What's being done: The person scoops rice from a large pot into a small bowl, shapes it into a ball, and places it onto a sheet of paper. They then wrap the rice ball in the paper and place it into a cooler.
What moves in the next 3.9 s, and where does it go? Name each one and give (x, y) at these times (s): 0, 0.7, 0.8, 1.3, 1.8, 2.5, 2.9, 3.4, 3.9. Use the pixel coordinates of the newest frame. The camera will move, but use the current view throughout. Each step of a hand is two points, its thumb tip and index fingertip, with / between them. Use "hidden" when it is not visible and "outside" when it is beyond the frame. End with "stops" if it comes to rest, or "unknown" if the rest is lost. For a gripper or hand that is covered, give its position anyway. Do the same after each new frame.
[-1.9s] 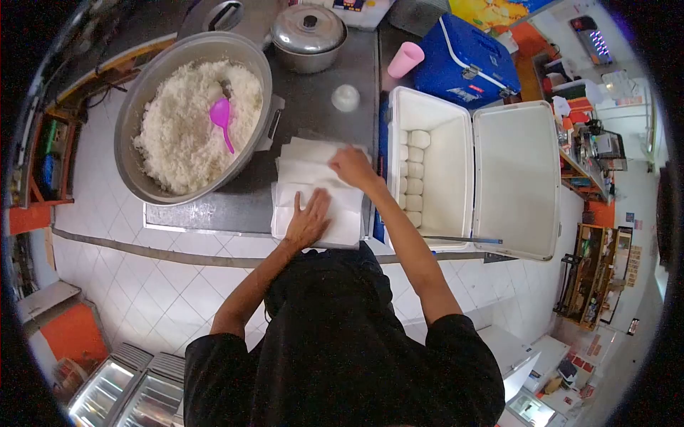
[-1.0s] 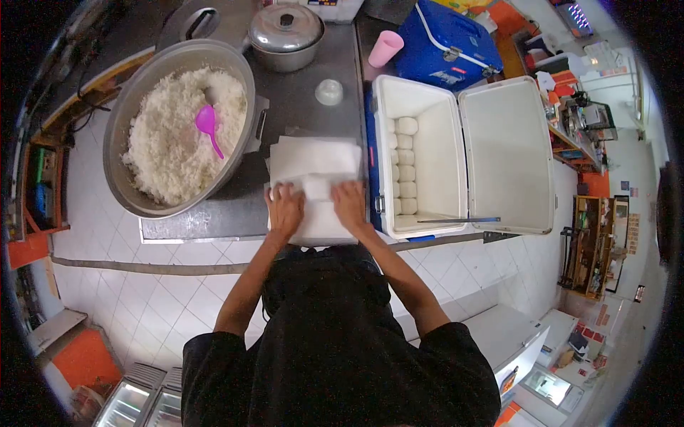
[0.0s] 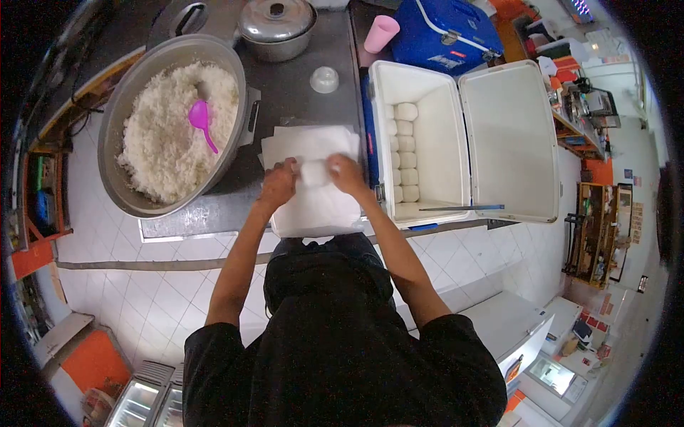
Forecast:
paper-wrapped rice ball: (313, 173) (335, 179) (351, 174) (401, 168) (405, 129) stops
white wrapping paper sheet: hidden (313, 160) (313, 160) (313, 160) (313, 160) (311, 179) (311, 177) (309, 176) (307, 170)
left hand: (292, 178)/(297, 171) (315, 180)/(324, 162) (329, 179)/(336, 162) (381, 172)/(384, 149) (297, 183)/(283, 173) (278, 234)/(269, 236) (281, 235)/(273, 233) (277, 227)/(268, 224) (283, 229)/(272, 228)
right hand: (330, 169)/(329, 161) (340, 180)/(342, 173) (346, 178)/(349, 166) (397, 176)/(419, 145) (402, 131)/(409, 128) (335, 221)/(330, 223) (331, 214)/(332, 222) (329, 212)/(326, 219) (324, 191)/(325, 194)

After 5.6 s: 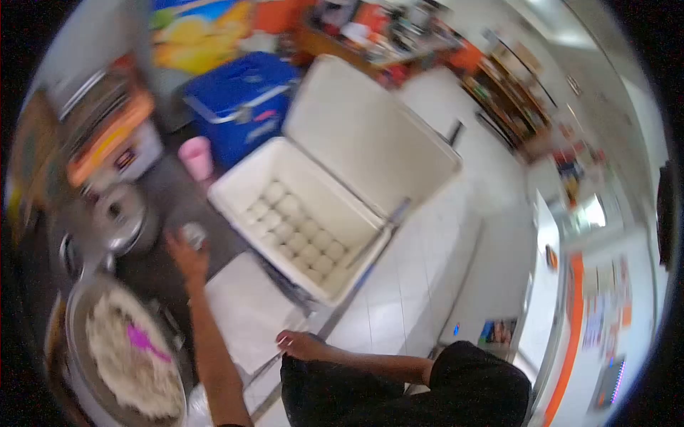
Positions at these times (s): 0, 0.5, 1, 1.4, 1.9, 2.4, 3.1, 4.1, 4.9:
purple plastic rice scoop: (141, 339) (141, 339) (138, 339) (113, 307) (108, 306) (119, 300) (158, 369) (121, 382) (138, 369)
small white bowl: (193, 235) (257, 351) outside outside outside outside outside (120, 390) (117, 414)
left hand: (208, 241)/(189, 225) (227, 357)/(245, 340) outside outside outside/(115, 423) outside/(114, 425) outside/(119, 420) (103, 388)/(104, 376) (104, 415)/(102, 405)
right hand: (284, 347)/(282, 344) (276, 333)/(275, 328) (142, 353)/(140, 344) (116, 325)/(113, 316) (110, 310)/(97, 310) (118, 309)/(110, 308) (157, 386)/(149, 375) (118, 400)/(118, 389) (137, 384)/(141, 387)

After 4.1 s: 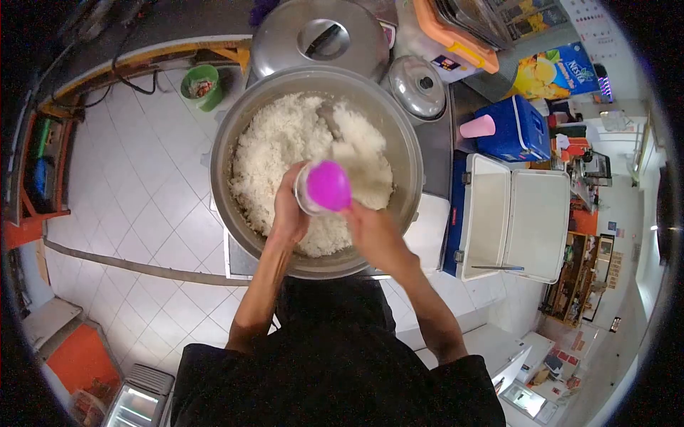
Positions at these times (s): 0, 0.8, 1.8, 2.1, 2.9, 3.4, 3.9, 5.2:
purple plastic rice scoop: (329, 187) (339, 193) (331, 141) (337, 183) (343, 159) (327, 161) (331, 184) (397, 213)
small white bowl: (310, 189) (264, 206) (242, 202) (255, 197) (269, 175) (303, 177) (311, 185) (433, 268)
left hand: (292, 168)/(312, 162) (240, 189)/(256, 178) (225, 195)/(237, 182) (232, 180)/(252, 173) (247, 160)/(266, 155) (281, 156)/(304, 153) (294, 163)/(312, 158) (416, 263)/(416, 260)
right hand: (354, 209)/(354, 198) (353, 207)/(355, 213) (341, 157)/(336, 145) (342, 186)/(342, 176) (346, 177)/(345, 158) (362, 191)/(354, 157) (343, 214)/(347, 219) (421, 276)/(433, 253)

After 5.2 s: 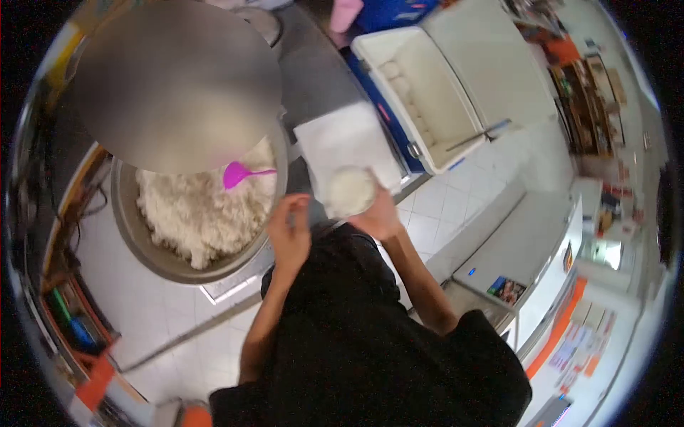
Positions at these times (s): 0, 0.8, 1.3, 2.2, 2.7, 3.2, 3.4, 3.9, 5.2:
purple plastic rice scoop: (238, 174) (212, 183) (228, 152) (215, 154) (229, 186) (183, 191) (186, 173) (226, 159) (201, 194)
small white bowl: (349, 192) (198, 232) (143, 267) (150, 282) (150, 282) (170, 224) (170, 209) (156, 232) (172, 218)
molded white rice ball: (349, 189) (347, 150) stops
left hand: (304, 205)/(306, 200) (162, 240)/(185, 207) (133, 280)/(135, 258) (152, 300)/(142, 279) (148, 291)/(139, 272) (148, 225)/(158, 205) (150, 210)/(159, 190) (140, 235)/(147, 221) (154, 211)/(163, 200)
right hand: (335, 211)/(342, 175) (230, 178)/(232, 170) (241, 160)/(234, 148) (222, 166)/(212, 156) (224, 197)/(228, 196) (182, 222)/(164, 202) (175, 209)/(163, 188) (217, 166)/(214, 159) (200, 234)/(182, 217)

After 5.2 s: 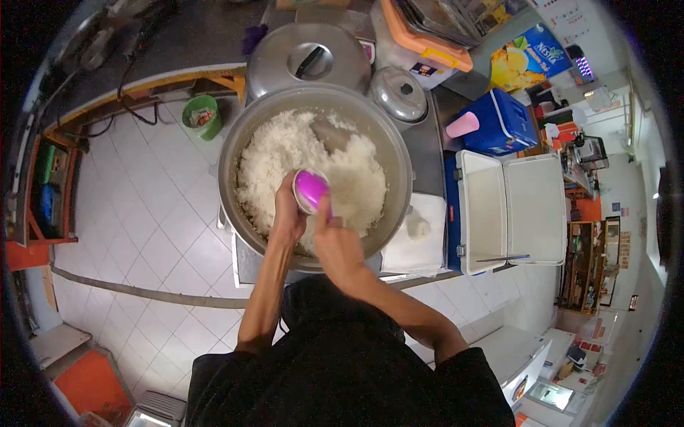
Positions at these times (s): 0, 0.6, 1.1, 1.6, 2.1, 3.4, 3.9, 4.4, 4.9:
purple plastic rice scoop: (312, 191) (343, 181) (345, 166) (323, 160) (327, 179) (339, 184) stops
small white bowl: (306, 193) (299, 182) (299, 189) (304, 182) (303, 171) (313, 215) (430, 172) (412, 163) (412, 163)
left hand: (292, 175)/(308, 174) (281, 176)/(302, 162) (277, 173)/(289, 168) (284, 169)/(295, 162) (277, 171)/(288, 157) (295, 214)/(309, 192) (414, 269)/(414, 256) (388, 272)/(396, 261) (390, 267)/(398, 258)
right hand: (331, 224)/(323, 200) (359, 213)/(356, 203) (371, 203)/(364, 204) (349, 185)/(347, 192) (346, 204)/(334, 213) (369, 235)/(380, 183) (421, 180)/(450, 163) (430, 258)/(432, 251) (431, 269)/(429, 264)

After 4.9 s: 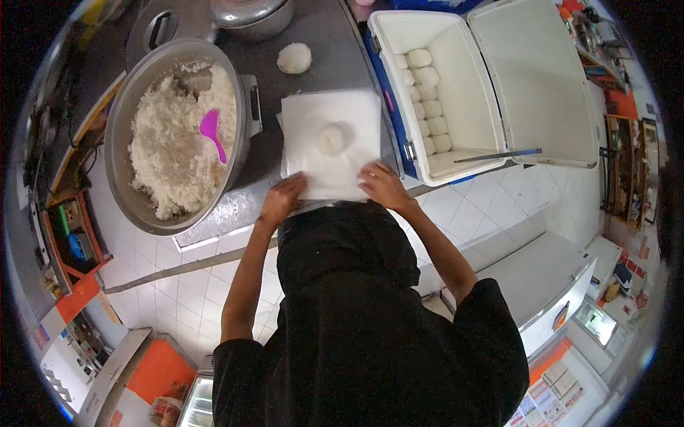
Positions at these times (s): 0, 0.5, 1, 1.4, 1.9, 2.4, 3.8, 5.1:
left hand: (300, 196)/(306, 183) (297, 186)/(301, 177) (298, 184)/(301, 176) (302, 183)/(303, 178) (300, 175)/(299, 170) (301, 180)/(301, 174) (337, 172)/(333, 145) (323, 165)/(331, 149)
right hand: (363, 187)/(360, 181) (325, 230)/(323, 223) (329, 235)/(320, 240) (335, 231)/(330, 217) (328, 268)/(311, 260) (348, 135)/(350, 122) (351, 112)/(340, 98) (343, 148)/(337, 141)

